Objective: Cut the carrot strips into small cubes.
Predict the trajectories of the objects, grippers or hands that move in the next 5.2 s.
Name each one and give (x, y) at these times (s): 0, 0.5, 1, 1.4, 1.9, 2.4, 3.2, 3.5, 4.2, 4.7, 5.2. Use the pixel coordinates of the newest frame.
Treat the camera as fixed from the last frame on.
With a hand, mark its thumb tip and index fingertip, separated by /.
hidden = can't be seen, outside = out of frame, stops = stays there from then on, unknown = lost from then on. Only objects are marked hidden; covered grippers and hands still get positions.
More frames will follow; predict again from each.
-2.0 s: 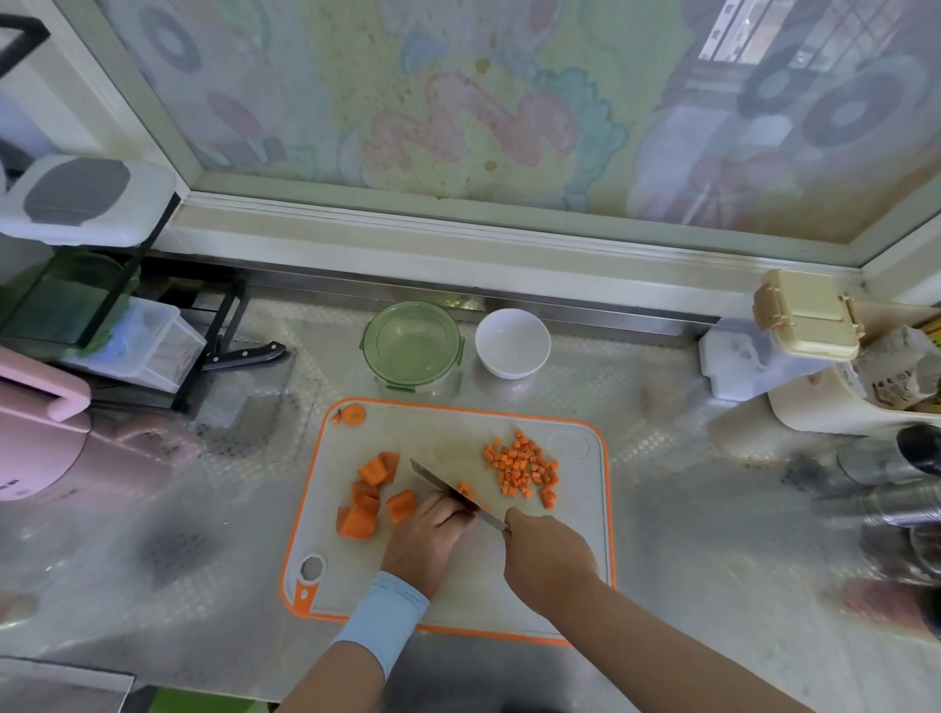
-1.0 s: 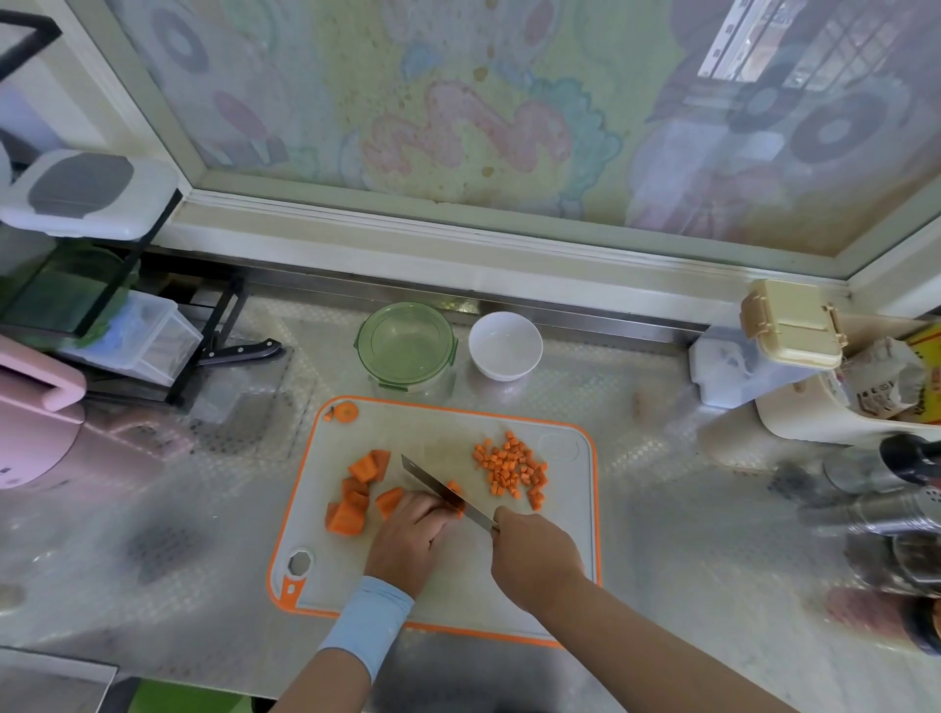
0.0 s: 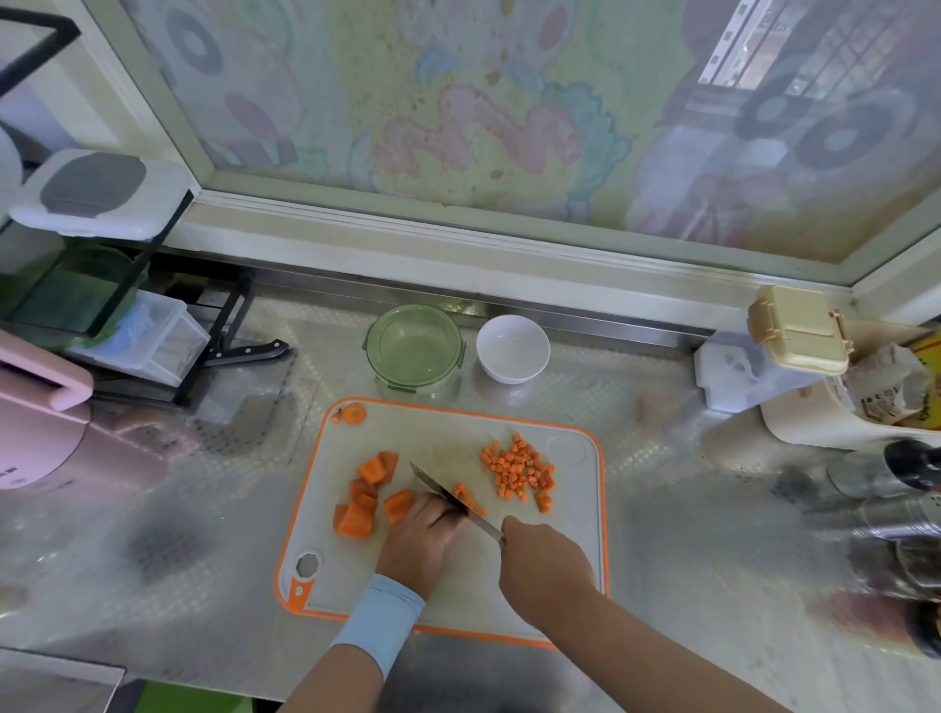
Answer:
kitchen cleaver: (466, 510) (476, 496) (467, 501) (501, 477) (476, 486) (472, 495) (473, 516) (478, 516) (470, 507) (474, 518) (474, 516)
stack of carrot slices: (398, 504) (398, 504) (398, 504) (408, 516) (434, 524) (452, 517) (461, 508) stops
left hand: (456, 518)/(462, 519) (458, 512)/(462, 519) (400, 483)/(416, 478) (412, 518)/(419, 492) (426, 531)/(439, 500) (458, 535)/(451, 508) (449, 529)/(464, 525) (450, 537)/(462, 531) (452, 529)/(463, 530) stops
right hand: (515, 547)/(512, 550) (515, 518)/(519, 533) (501, 534)/(504, 557) (532, 514)/(530, 532) (510, 519)/(513, 540) (509, 517)/(515, 537) (528, 534)/(507, 514) (528, 534)/(509, 517) (522, 537)/(512, 535) (523, 533)/(519, 537) (524, 539)/(520, 548)

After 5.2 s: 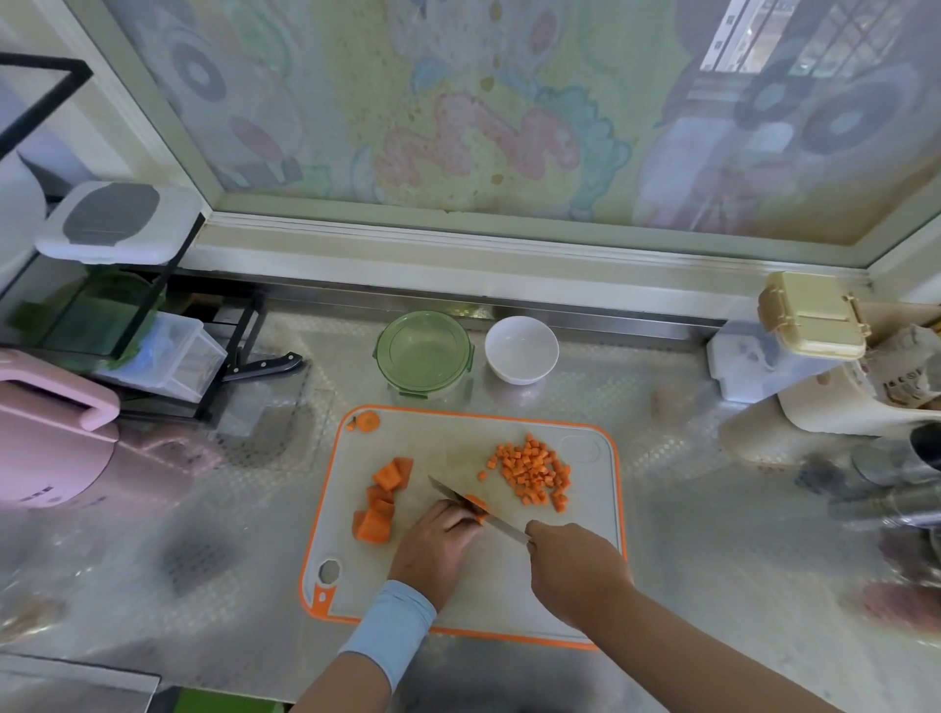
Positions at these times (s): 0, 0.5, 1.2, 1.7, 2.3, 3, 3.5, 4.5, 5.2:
kitchen cleaver: (490, 517) (484, 513) (486, 522) (482, 520) (485, 526) (481, 525) (499, 494) (481, 500) (479, 496)
left hand: (469, 532)/(480, 532) (466, 531)/(475, 529) (465, 533)/(478, 528) (466, 535)/(476, 532) (464, 532)/(472, 534) (463, 533)/(467, 541) (458, 522)/(459, 528) (472, 525)/(456, 503) (452, 531)/(473, 523)
right hand: (540, 539)/(536, 549) (534, 537)/(532, 547) (539, 543)/(543, 557) (534, 547)/(535, 559) (529, 544)/(537, 562) (527, 547)/(530, 559) (541, 515)/(552, 537) (522, 523)/(526, 543) (521, 516)/(526, 537)

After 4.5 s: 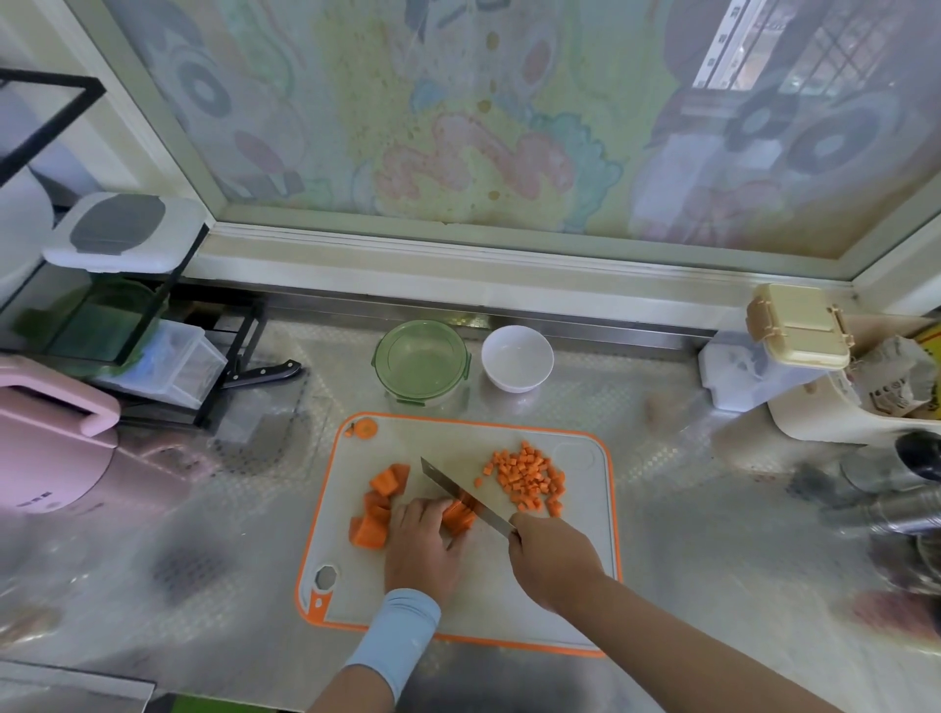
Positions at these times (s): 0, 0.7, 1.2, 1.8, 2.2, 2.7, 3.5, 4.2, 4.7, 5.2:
kitchen cleaver: (476, 506) (475, 502) (473, 500) (473, 499) (473, 501) (472, 502) (487, 529) (481, 521) (487, 531) (479, 523)
left hand: (468, 531)/(452, 509) (448, 537)/(469, 528) (452, 533)/(469, 538) (442, 533)/(458, 515) (472, 547)/(472, 539) (472, 536)/(475, 539) stops
right hand: (517, 528)/(521, 549) (516, 521)/(521, 542) (514, 515)/(520, 536) (515, 513)/(520, 528) (515, 515)/(517, 532) (518, 522)/(519, 535) (549, 554)/(538, 555) (533, 545)/(528, 550) (542, 555)/(539, 562) (533, 553)/(528, 556)

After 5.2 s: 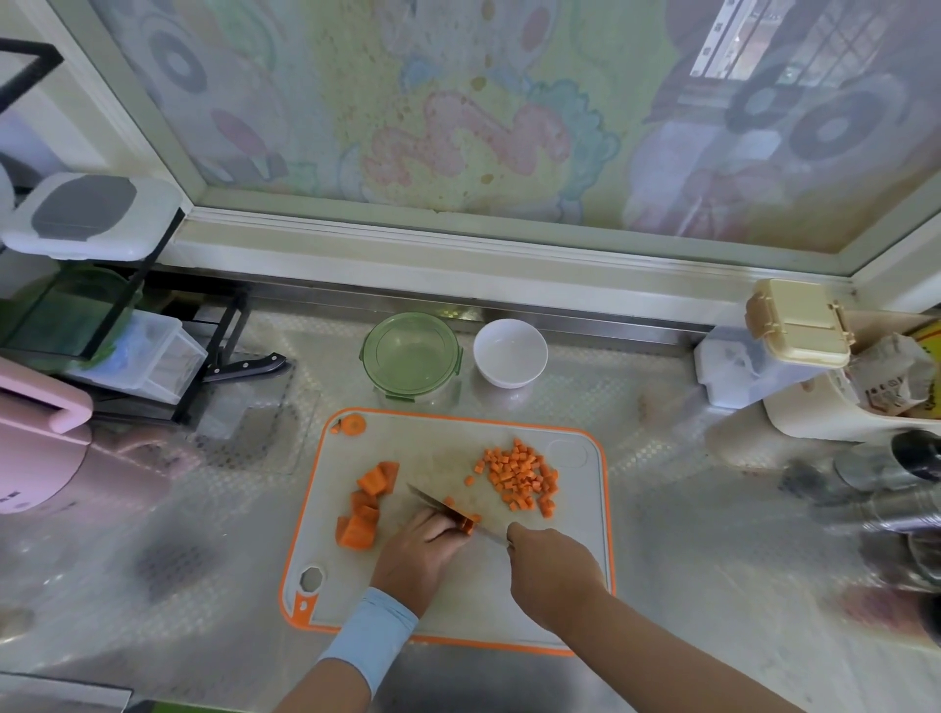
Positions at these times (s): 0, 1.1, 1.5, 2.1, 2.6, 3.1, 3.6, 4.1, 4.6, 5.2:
kitchen cleaver: (470, 523) (465, 523) (463, 520) (466, 527) (461, 520) (469, 530) (459, 521) (462, 524) (462, 528) (491, 486)
left hand: (458, 538)/(470, 537) (458, 539)/(466, 535) (453, 540)/(467, 536) (453, 540)/(466, 536) (453, 538)/(463, 536) (450, 541)/(462, 536) (450, 542)/(460, 535) (446, 543)/(458, 532) (447, 542)/(455, 540) (450, 511)/(458, 514)
right hand: (525, 554)/(520, 557) (514, 550)/(513, 556) (509, 540)/(515, 556) (515, 555)/(514, 562) (507, 546)/(508, 557) (511, 553)/(516, 570) (506, 555)/(502, 562) (504, 550)/(508, 568) (505, 561)/(505, 568) (527, 516)/(532, 531)

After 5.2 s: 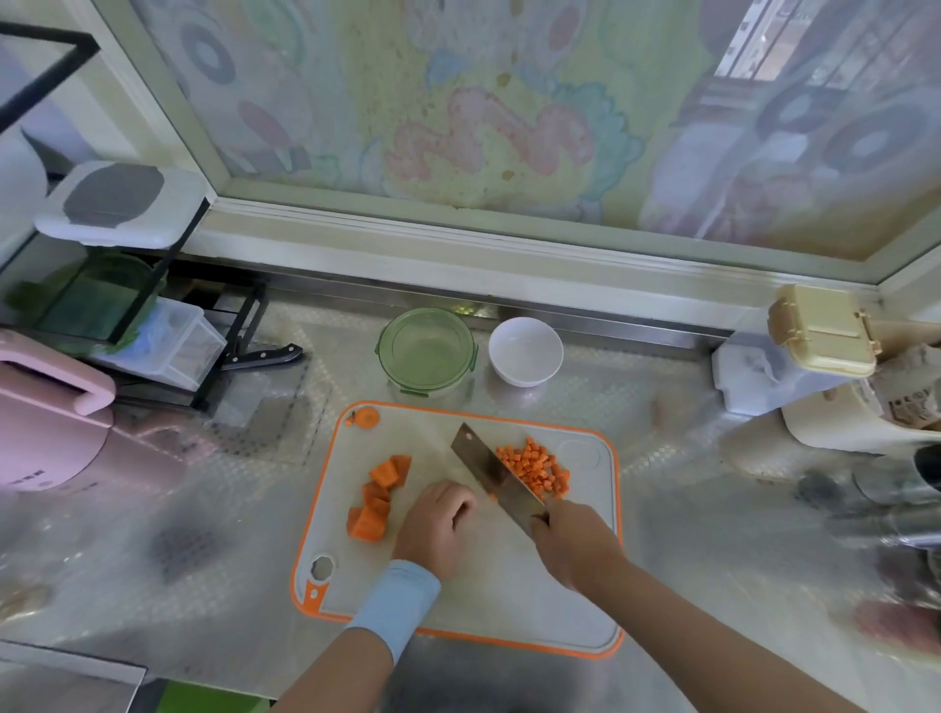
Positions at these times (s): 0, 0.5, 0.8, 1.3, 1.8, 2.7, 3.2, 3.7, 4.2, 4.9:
kitchen cleaver: (503, 484) (486, 498) (519, 475) (543, 464) (507, 487) (529, 506) (524, 505) (477, 499) (507, 479) (569, 442)
pile of diced carrot: (534, 469) (539, 487) (539, 487) (521, 496) (536, 482) (537, 474) (536, 471) (533, 479) (545, 469) (543, 476)
left hand: (461, 507)/(469, 510) (409, 482)/(425, 475) (469, 526)/(512, 482) (485, 503)/(519, 452) (446, 455)/(460, 441) (486, 491)/(498, 484) (483, 483)/(503, 471) (415, 477)/(434, 457) (407, 476)/(414, 435) (487, 451)/(496, 404)
right hand: (538, 515)/(543, 530) (522, 531)/(528, 553) (538, 516)/(548, 535) (560, 516)/(567, 525) (546, 511)/(552, 506) (552, 516)/(560, 511) (554, 514)/(561, 513) (507, 529)/(510, 546) (538, 519)/(534, 542) (604, 466)/(593, 451)

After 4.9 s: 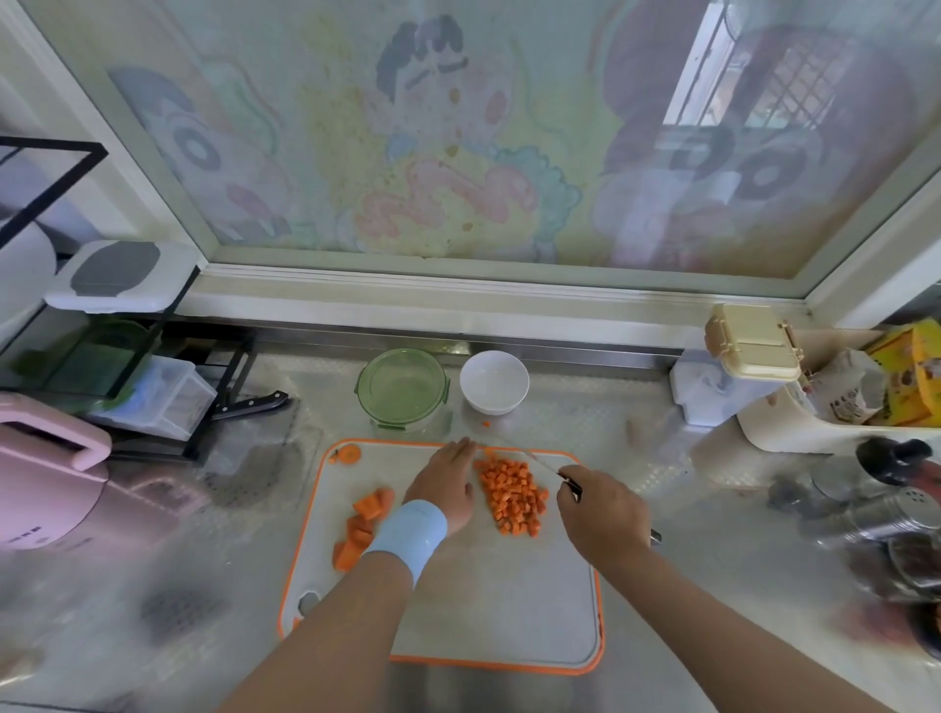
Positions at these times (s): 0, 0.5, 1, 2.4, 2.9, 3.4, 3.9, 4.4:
kitchen cleaver: (535, 462) (528, 471) (513, 472) (443, 506) (454, 498) (458, 512) (433, 499) (443, 506)
carrot piece: (368, 506) (368, 506) (368, 506) (370, 504) (407, 506) (438, 547) stops
group of thick carrot slices: (351, 545) (351, 545) (351, 545) (351, 545) (351, 545) (351, 545) (357, 532) (360, 500)
left hand: (462, 477)/(468, 432) (468, 492)/(497, 462) (464, 446)/(444, 421) (380, 496)/(365, 522) (406, 501)/(415, 497) (430, 556)/(443, 536) (364, 545)/(360, 506) (397, 538)/(403, 535)
right hand: (568, 480)/(559, 468) (570, 501)/(553, 498) (567, 504)/(574, 523) (481, 524)/(488, 548) (489, 520)/(493, 545) (497, 539)/(499, 562) (471, 529)/(466, 549) (480, 535)/(478, 554)

